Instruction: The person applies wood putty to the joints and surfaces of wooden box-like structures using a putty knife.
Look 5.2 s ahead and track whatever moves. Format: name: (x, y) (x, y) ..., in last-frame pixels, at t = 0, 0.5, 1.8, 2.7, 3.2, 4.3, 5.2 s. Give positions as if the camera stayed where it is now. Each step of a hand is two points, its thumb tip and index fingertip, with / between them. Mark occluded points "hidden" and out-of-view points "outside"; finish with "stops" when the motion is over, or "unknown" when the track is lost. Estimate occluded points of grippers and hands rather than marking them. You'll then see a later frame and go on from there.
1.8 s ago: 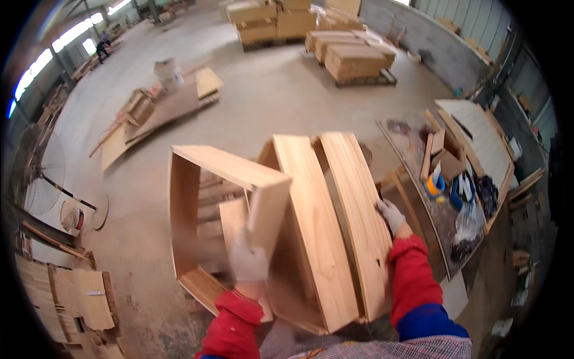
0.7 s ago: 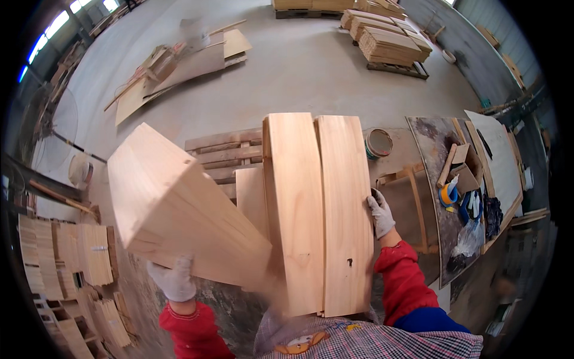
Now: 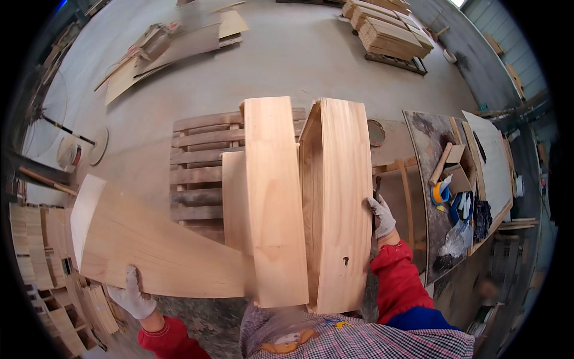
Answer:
wooden drawer frame: (148, 247) (151, 244) (71, 339) outside outside hidden hidden
putty knife: (377, 188) (366, 182) hidden hidden hidden outside outside
wooden drawer frame with dark knot: (343, 205) (323, 201) outside stops
left hand: (130, 272)/(118, 261) (121, 270)/(110, 260) outside outside outside outside outside
right hand: (367, 198)/(364, 191) (356, 190)/(352, 183) unknown

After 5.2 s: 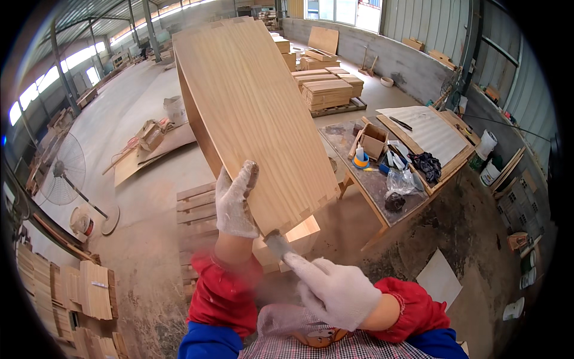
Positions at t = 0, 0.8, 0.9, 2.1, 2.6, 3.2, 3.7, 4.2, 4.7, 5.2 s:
putty knife: (283, 250) (293, 245) (295, 242) (297, 240) (285, 239) (334, 218) (327, 212) (321, 221) (317, 227) (321, 214)
left hand: (247, 163)/(247, 154) (242, 162)/(238, 150) (243, 162)/(238, 150) (241, 160)/(237, 148) (245, 162)/(244, 150) (231, 161)/(230, 149) (234, 163)/(237, 152) (234, 165)/(239, 157) (229, 166)/(227, 155) (228, 166)/(231, 155)
right hand: (306, 289)/(294, 255) (313, 279)/(302, 250) (312, 277)/(301, 248) (316, 271)/(305, 244) (327, 256)/(302, 235) (370, 235)/(349, 213) (364, 228)/(337, 212) (341, 253)/(332, 223) (335, 257)/(325, 230) (335, 245)/(326, 219)

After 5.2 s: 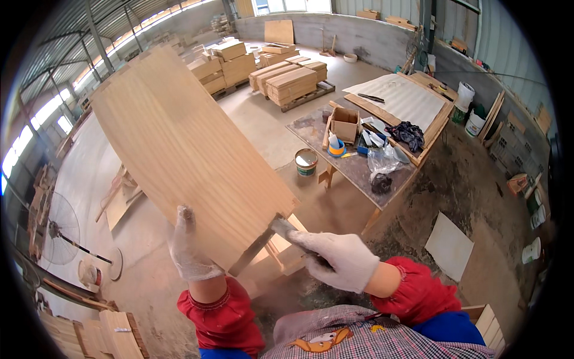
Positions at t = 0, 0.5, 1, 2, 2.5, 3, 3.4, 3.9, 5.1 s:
wooden drawer frame: (190, 157) (191, 160) (190, 159) (189, 163) (190, 162) (188, 164) (185, 164) (184, 164) (193, 178)
putty knife: (290, 232) (297, 232) (287, 239) (311, 207) (267, 257) (305, 228) (306, 227) (306, 216) (340, 207)
left hand: (180, 211)/(184, 195) (181, 213)/(185, 195) (177, 211)/(183, 192) (174, 215)/(181, 198) (177, 215)/(185, 197) (175, 223)/(179, 207) (172, 224)/(178, 207) (171, 225)/(175, 208) (220, 224)/(214, 205)
right hand: (313, 260)/(295, 238) (317, 258)/(303, 234) (309, 265)/(293, 242) (351, 210)/(322, 206) (315, 255)/(279, 248) (335, 254)/(314, 230) (334, 251)/(315, 227) (334, 240)/(317, 219) (367, 228)/(351, 208)

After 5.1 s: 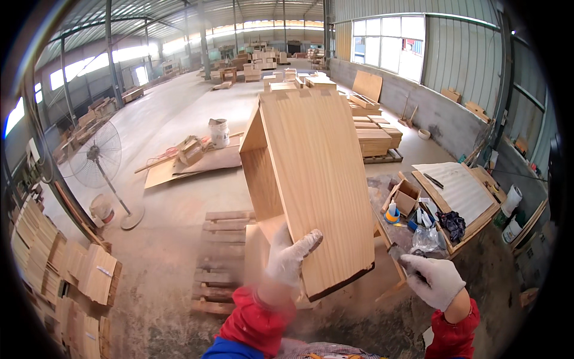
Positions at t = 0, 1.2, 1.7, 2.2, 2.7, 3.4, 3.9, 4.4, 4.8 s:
wooden drawer frame: (309, 188) (320, 217) (319, 218) (316, 217) (316, 218) (318, 220) (316, 225) (315, 220) (318, 220)
putty knife: (398, 257) (312, 229) (311, 244) (318, 224) (317, 245) (310, 250) (333, 227) (319, 240) (305, 253)
left hand: (317, 233)/(314, 217) (330, 299)/(330, 279) (331, 304)/(335, 282) (330, 300)/(330, 286) (331, 302)/(331, 288) (328, 306)/(334, 290) (325, 300)/(328, 293) (324, 301)/(325, 292) (329, 305)/(331, 291)
right hand: (411, 279)/(406, 260) (327, 276)/(325, 242) (328, 287)/(325, 257) (333, 267)/(332, 238) (336, 287)/(331, 253) (325, 291)/(321, 260) (366, 260)/(354, 229) (343, 284)/(334, 253) (327, 290)/(321, 261)

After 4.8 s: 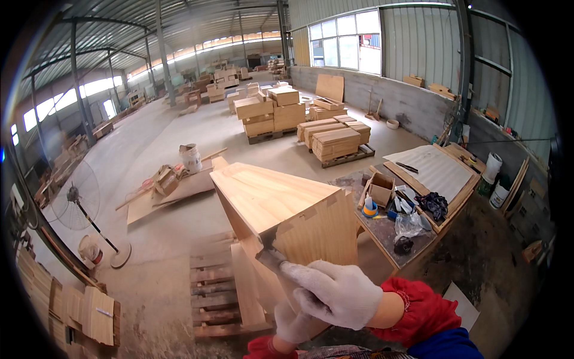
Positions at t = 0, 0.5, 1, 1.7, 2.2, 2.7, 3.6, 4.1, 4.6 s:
wooden drawer frame: (287, 229) (287, 232) (285, 233) (286, 237) (283, 235) (281, 236) (282, 239) (283, 241) (286, 252)
putty knife: (274, 261) (289, 242) (293, 238) (326, 216) (290, 249) (296, 250) (303, 204) (335, 213) (369, 209)
left hand: (314, 307)/(314, 293) (312, 305)/(312, 298) (306, 303)/(307, 295) (304, 305)/(305, 297) (305, 306)/(305, 293) (303, 307)/(301, 292) (299, 308)/(297, 298) (296, 312)/(291, 299) (305, 324)/(304, 314)
right hand: (304, 292)/(290, 266) (334, 261)/(314, 236) (319, 268)/(306, 238) (357, 240)/(336, 218) (312, 282)/(302, 255) (318, 282)/(307, 256) (330, 237)/(315, 212) (364, 238)/(346, 217) (360, 208)/(354, 185)

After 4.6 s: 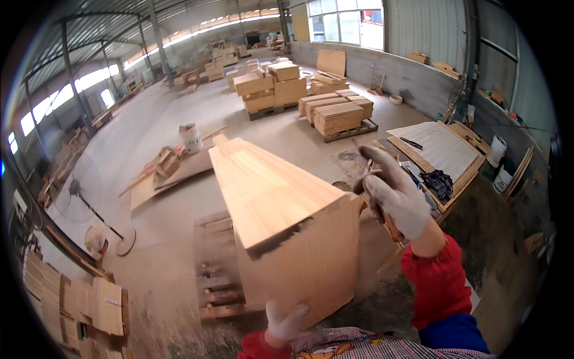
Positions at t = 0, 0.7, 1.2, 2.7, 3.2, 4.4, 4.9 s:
wooden drawer frame: (287, 229) (277, 211) (270, 219) (317, 175) stops
putty knife: (375, 184) (304, 179) (329, 203) (420, 241) (418, 232) (421, 222) (419, 236)
left hand: (307, 306)/(306, 296) (309, 298)/(306, 285) (298, 295)/(295, 285) (402, 232)/(406, 225) (401, 232)/(406, 225) (401, 232)/(407, 220) (388, 279)/(382, 266)
right hand: (366, 182)/(359, 157) (299, 200)/(296, 174) (326, 206)/(319, 201) (425, 245)/(420, 244) (425, 237)/(421, 236) (429, 228)/(422, 225) (431, 240)/(416, 238)

